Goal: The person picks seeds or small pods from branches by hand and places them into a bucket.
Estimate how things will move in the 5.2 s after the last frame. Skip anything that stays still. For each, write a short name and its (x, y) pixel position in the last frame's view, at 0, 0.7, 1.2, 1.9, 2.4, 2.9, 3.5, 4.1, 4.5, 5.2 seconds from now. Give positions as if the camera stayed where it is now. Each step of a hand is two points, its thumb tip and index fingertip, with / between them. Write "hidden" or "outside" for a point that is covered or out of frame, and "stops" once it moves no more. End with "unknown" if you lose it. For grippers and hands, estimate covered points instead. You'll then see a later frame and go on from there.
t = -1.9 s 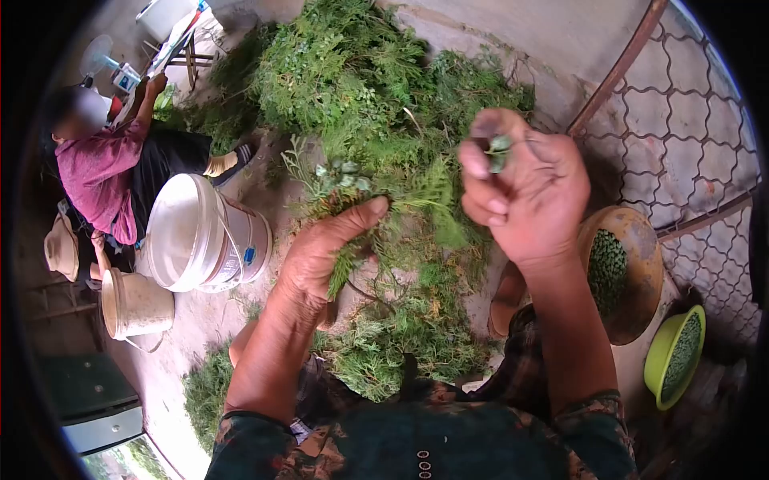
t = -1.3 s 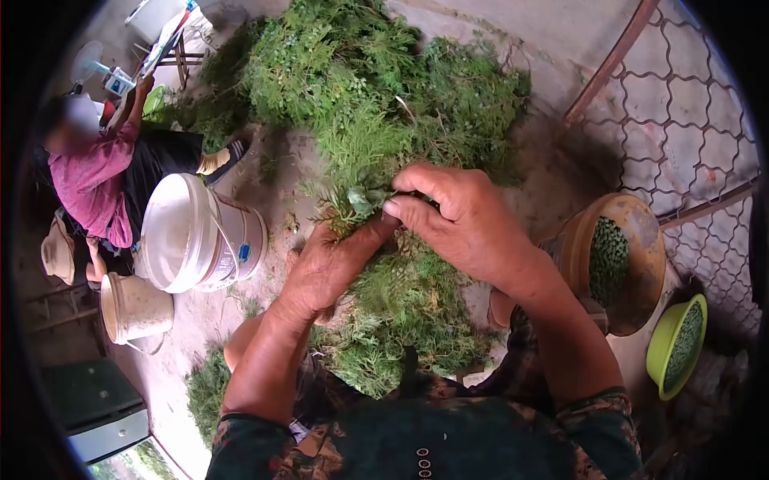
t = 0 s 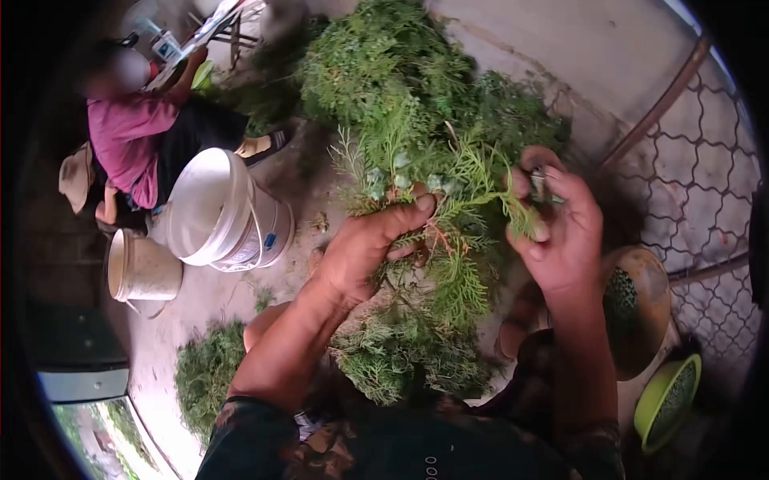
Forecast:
cypress sprig with cones: (427, 204) (449, 215) (446, 203) (412, 187) (416, 175) (369, 161) (386, 164) (396, 168) (407, 169) (378, 158)
handful of green cones: (538, 186) (572, 204) hidden hidden hidden (449, 214) hidden hidden hidden (470, 225)
left hand: (427, 200)/(434, 202) (441, 218)/(439, 239) (436, 218)/(442, 221) (457, 223)/(460, 207) (442, 199)/(446, 206) (393, 178)/(399, 178) (430, 202)/(426, 187) (436, 204)/(429, 194) (442, 213)/(433, 185) (390, 169)/(405, 179)
right hand: (558, 165)/(538, 162) (582, 173)/(567, 178) (478, 217)/(478, 196) (471, 179)/(464, 193) (440, 208)/(438, 205) (451, 176)/(432, 177) (450, 175)/(440, 174) (463, 172)/(449, 173) (466, 177)/(449, 182) (462, 177)/(452, 190)

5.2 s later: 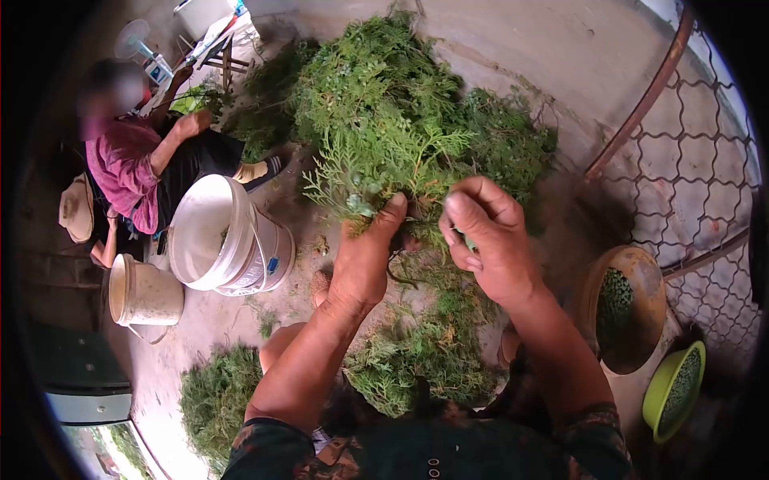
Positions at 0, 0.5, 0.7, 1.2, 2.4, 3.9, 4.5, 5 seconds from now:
cypress sprig with cones: (382, 182) (418, 189) (422, 195) (410, 200) (406, 206) (434, 216) (401, 234) (431, 235)
handful of green cones: (469, 238) (469, 227) (469, 229) (498, 199) (458, 221) (553, 203) (493, 233) (489, 235)
left hand: (394, 192)/(407, 201) (435, 227)/(438, 227) (438, 229)/(439, 234) (417, 213)/(426, 217) (440, 254)/(439, 248) (424, 212)/(425, 215) (411, 212)/(406, 204) (436, 221)/(434, 210)
right hand: (459, 197)/(451, 209) (439, 218)/(440, 199) (440, 216)/(441, 204) (508, 173)/(481, 177) (439, 227)/(447, 202) (560, 170)/(540, 178) (481, 200)/(471, 207) (467, 202)/(451, 188)

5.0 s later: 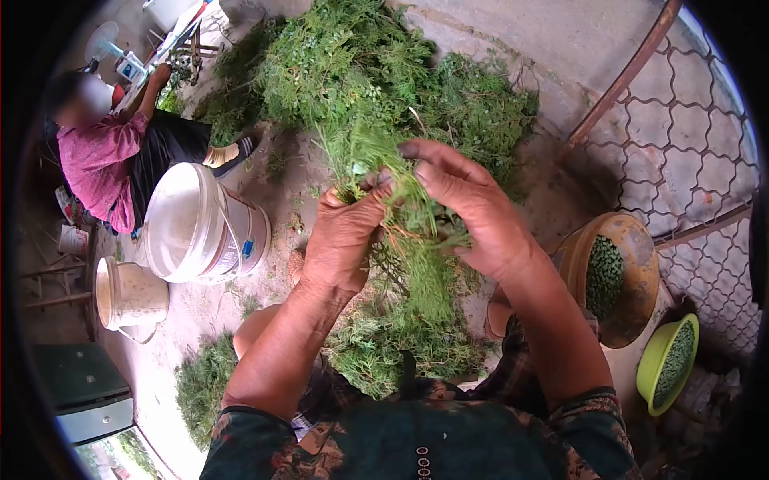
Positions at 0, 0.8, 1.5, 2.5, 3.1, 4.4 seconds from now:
cypress sprig with cones: (390, 204) (400, 202) (391, 194) (355, 208) (321, 210) hidden
handful of green cones: (456, 200) (451, 203) (451, 209) (473, 210) (488, 201) hidden
left hand: (394, 188)/(394, 175) (407, 215)/(399, 211) (383, 206)/(378, 200) (384, 173)/(388, 196) (348, 181)/(377, 198) (287, 244)/(283, 228)
right hand: (425, 162)/(409, 148) (408, 205)/(412, 182) (417, 204)/(421, 185) (456, 172)/(449, 173) (482, 156)/(467, 156) (610, 285)/(617, 282)

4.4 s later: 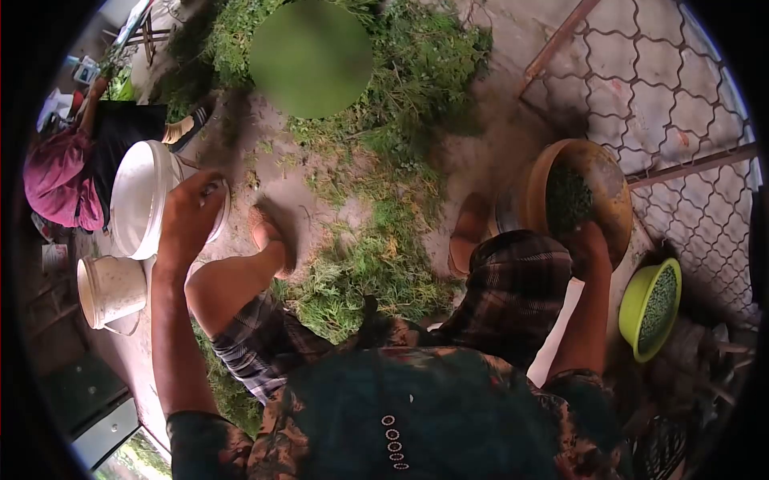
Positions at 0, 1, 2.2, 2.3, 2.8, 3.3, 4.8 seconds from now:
long-stemmed cypress sprig: hidden hidden hidden hidden (346, 72) (356, 56) (336, 48)
left hand: (217, 187)/(215, 173) (409, 168)/(412, 154) (357, 174)/(356, 167) (370, 147)/(365, 136) (347, 93)/(348, 91) (346, 77)/(351, 78) (339, 87)/(331, 69)
right hand: (578, 216)/(586, 214) (440, 211)/(435, 183) (436, 242)/(436, 234) (437, 242)/(437, 235) (443, 245)/(435, 227) (435, 237)/(427, 218) (378, 29)/(359, 41)

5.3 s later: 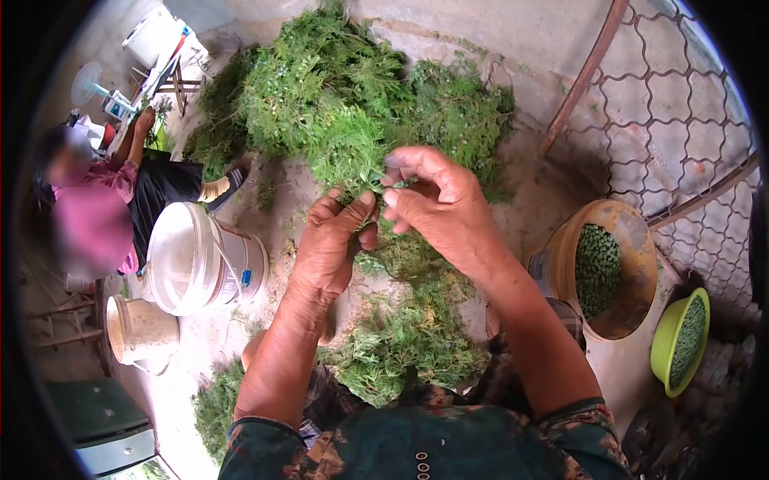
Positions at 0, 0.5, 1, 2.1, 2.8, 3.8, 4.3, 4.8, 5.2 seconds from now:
long-stemmed cypress sprig: (354, 162) (359, 163) (368, 172) (366, 183) (359, 185) (312, 175) (384, 201) (347, 192) (348, 186)
handful of green cones: hidden hidden (382, 198) (441, 196) (438, 191) (409, 206) hidden hidden hidden
left hand: (368, 197)/(372, 195) (371, 198)/(374, 203) (372, 203)/(382, 206) (358, 196)/(355, 199) (347, 194)/(339, 205) (358, 196)/(341, 183) (425, 222)/(413, 203) (398, 212)/(381, 193) (371, 208)/(366, 197)
right hand: (392, 195)/(388, 163) (387, 198)/(392, 174) (392, 199)/(394, 190) (422, 166)/(417, 166) (449, 152)/(420, 161) (412, 189)/(394, 187) (428, 175)/(411, 174) (417, 174)/(405, 175) (399, 191)/(392, 201)

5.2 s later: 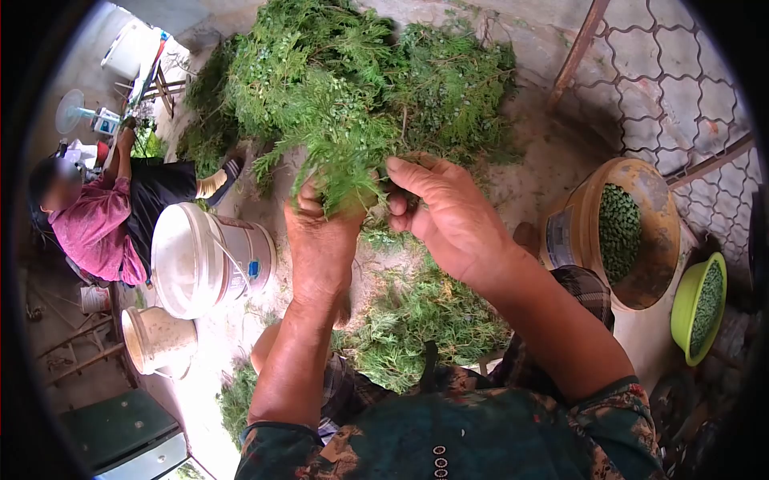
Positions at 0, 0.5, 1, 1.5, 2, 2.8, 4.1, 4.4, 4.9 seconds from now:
long-stemmed cypress sprig: (336, 162) (326, 165) (333, 167) (331, 181) (334, 176) (317, 181) (403, 200) (328, 162) (307, 182)
handful of green cones: hidden (408, 183) (428, 164) (451, 142) (442, 167) (412, 186) (465, 154) (443, 170) hidden
left hand: (365, 185)/(359, 173) (345, 169)/(357, 176) (349, 167)/(362, 193) (356, 207)/(374, 198) (351, 203)/(364, 192) (314, 167)/(350, 156) (408, 233)/(416, 222) (336, 181)/(354, 170) (302, 170)/(312, 159)
right hand: (396, 161)/(389, 174) (408, 157)/(397, 166) (392, 159)/(387, 171) (470, 99)/(440, 112) (431, 121)/(432, 144) (418, 148)/(405, 164) (450, 98)/(426, 129) (416, 115)/(413, 142) (370, 224)/(370, 192)

